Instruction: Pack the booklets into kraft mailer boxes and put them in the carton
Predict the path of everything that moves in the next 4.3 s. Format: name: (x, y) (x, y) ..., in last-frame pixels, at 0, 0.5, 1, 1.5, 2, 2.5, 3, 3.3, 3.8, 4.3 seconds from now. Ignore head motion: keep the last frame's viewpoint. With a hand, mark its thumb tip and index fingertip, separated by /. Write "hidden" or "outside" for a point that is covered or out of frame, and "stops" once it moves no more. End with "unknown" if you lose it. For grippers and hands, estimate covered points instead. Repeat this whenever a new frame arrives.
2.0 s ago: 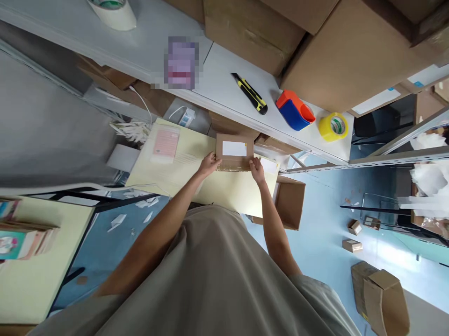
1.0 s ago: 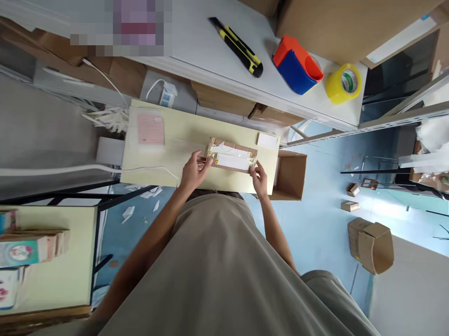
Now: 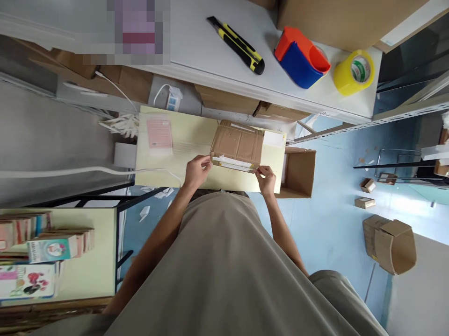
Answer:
kraft mailer box: (237, 147) (231, 156) (235, 144) (233, 146) (232, 146) (230, 150) (233, 148) (234, 147) (230, 147) (230, 147)
pink booklet: (159, 134) (159, 134) (159, 134) (159, 134) (159, 134) (159, 134) (159, 134) (159, 134) (155, 133) (150, 131)
left hand: (211, 163)/(214, 159) (208, 159)/(210, 152) (212, 156)/(208, 141) (212, 156)/(206, 139) (229, 152)/(225, 139) (217, 156)/(211, 137) (211, 155)/(207, 141) (172, 147)/(163, 138) unknown
right hand: (254, 168)/(253, 168) (255, 160)/(254, 161) (258, 159)/(256, 155) (260, 153)/(258, 153) (246, 152)/(246, 139) (255, 156)/(251, 146) (253, 154)/(252, 148) (197, 151)/(199, 149) unknown

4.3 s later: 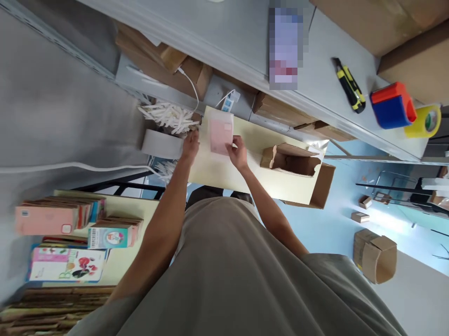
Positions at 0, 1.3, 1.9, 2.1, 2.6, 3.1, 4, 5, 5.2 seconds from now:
kraft mailer box: (293, 160) (284, 160) (282, 160) (279, 161) (273, 166) (271, 166) (266, 170) (264, 166) (264, 166)
pink booklet: (221, 133) (285, 160) (271, 165) (271, 165) (271, 165) (271, 165) hidden hidden hidden
right hand: (225, 141)/(227, 139) (297, 170)/(304, 158) (311, 169)/(305, 160) (311, 173)/(300, 164) (288, 183)/(291, 169) (292, 185)/(287, 175) (291, 181)/(287, 176) (316, 168)/(307, 165) (377, 132)/(380, 119)

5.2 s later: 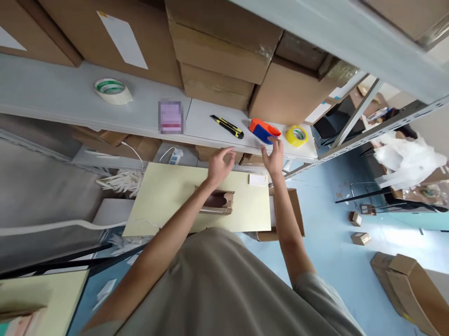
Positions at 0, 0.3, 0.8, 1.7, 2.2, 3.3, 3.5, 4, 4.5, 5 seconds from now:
kraft mailer box: (217, 202) (217, 202) (217, 202) (217, 202) (216, 199) (225, 202) (226, 203) (233, 203) stops
orange and blue tape dispenser: (265, 132) (261, 128) (234, 172) (176, 207) (187, 210) (191, 196) (194, 198) (195, 202) stops
left hand: (231, 157)/(235, 150) (255, 148)/(258, 138) (223, 184)/(224, 181) (160, 193)/(176, 195) (178, 197)/(185, 203) unknown
right hand: (261, 147)/(263, 140) (263, 136)/(266, 131) (230, 180)/(238, 176) (179, 217)/(194, 208) (184, 211)/(200, 216) (186, 196)/(204, 202) (189, 198)/(206, 203) (189, 205)/(208, 206) stops

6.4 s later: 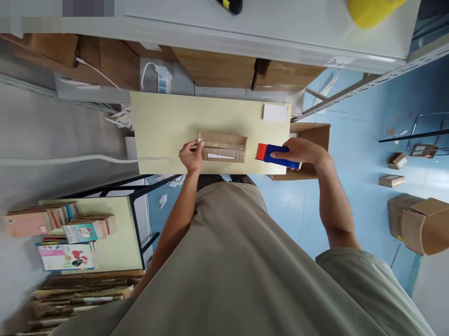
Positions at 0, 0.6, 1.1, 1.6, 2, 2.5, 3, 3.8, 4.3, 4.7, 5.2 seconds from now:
kraft mailer box: (222, 147) (223, 149) (224, 146) (216, 140) (215, 137) (215, 136) (202, 136) (212, 138) (211, 142) (220, 131) (223, 141)
orange and blue tape dispenser: (277, 155) (260, 154) (258, 151) (252, 141) (250, 136) (251, 143) (302, 15) outside stops
left hand: (200, 142)/(199, 141) (202, 143)/(200, 142) (202, 140)/(200, 141) (195, 139)/(194, 142) (192, 132)/(192, 135) (192, 133)/(189, 133) (278, 72)/(297, 36) (199, 142)/(195, 137) (194, 140)/(199, 142) (198, 149)/(202, 144) (200, 145)/(201, 135)
right hand: (267, 156)/(284, 161) (258, 157)/(264, 155) (253, 156)/(257, 154) (250, 143)/(257, 143) (249, 138)/(254, 133) (251, 146)/(254, 147) (292, 46)/(297, 37) (233, 140)/(237, 137) (234, 139)/(233, 149) (240, 153)/(243, 147) (260, 155)/(261, 152)

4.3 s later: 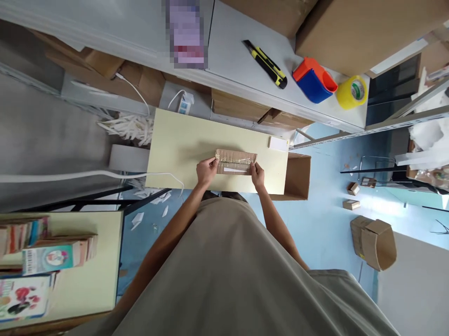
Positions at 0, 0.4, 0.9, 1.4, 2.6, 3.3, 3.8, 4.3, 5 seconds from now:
kraft mailer box: (235, 162) (241, 153) (241, 162) stops
white adhesive label: (279, 144) (279, 144) (279, 144) (279, 144) (279, 142) (270, 137) (265, 137) (263, 130) (287, 148)
left hand: (217, 159)/(219, 161) (219, 166)/(222, 162) (221, 163)/(223, 155) (263, 159)/(265, 154) (265, 145)/(264, 143) (266, 130)/(259, 137) (261, 127)/(256, 132) (257, 122)/(253, 128) (279, 160)/(271, 155)
right hand: (252, 161)/(248, 169) (255, 173)/(255, 168) (268, 176)/(267, 173) (286, 158)/(282, 158) (285, 147)/(281, 149) (272, 133)/(270, 144) (267, 135)/(267, 143) (267, 135)/(268, 143) (287, 143)/(277, 155)

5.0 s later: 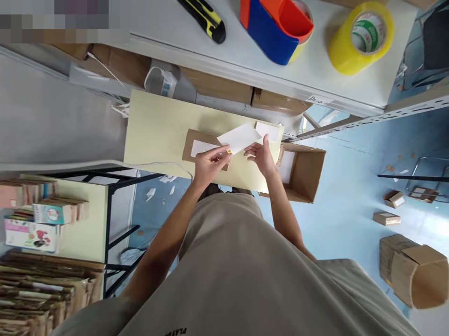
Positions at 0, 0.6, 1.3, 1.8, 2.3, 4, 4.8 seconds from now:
white adhesive label: (239, 138) (259, 146) (227, 147) (136, 155) (96, 151) (125, 158) (187, 151)
left hand: (233, 154)/(230, 147) (238, 167)/(237, 167) (218, 168)/(216, 169) (155, 165)/(162, 165) (116, 165)/(124, 165) (75, 82)/(85, 87) (181, 143)/(182, 149)
right hand: (255, 131)/(248, 148) (250, 154)/(247, 163) (221, 153)/(227, 166) (146, 166)/(160, 166) (119, 160)/(126, 164) (140, 157)/(158, 168) (189, 166)/(191, 164)

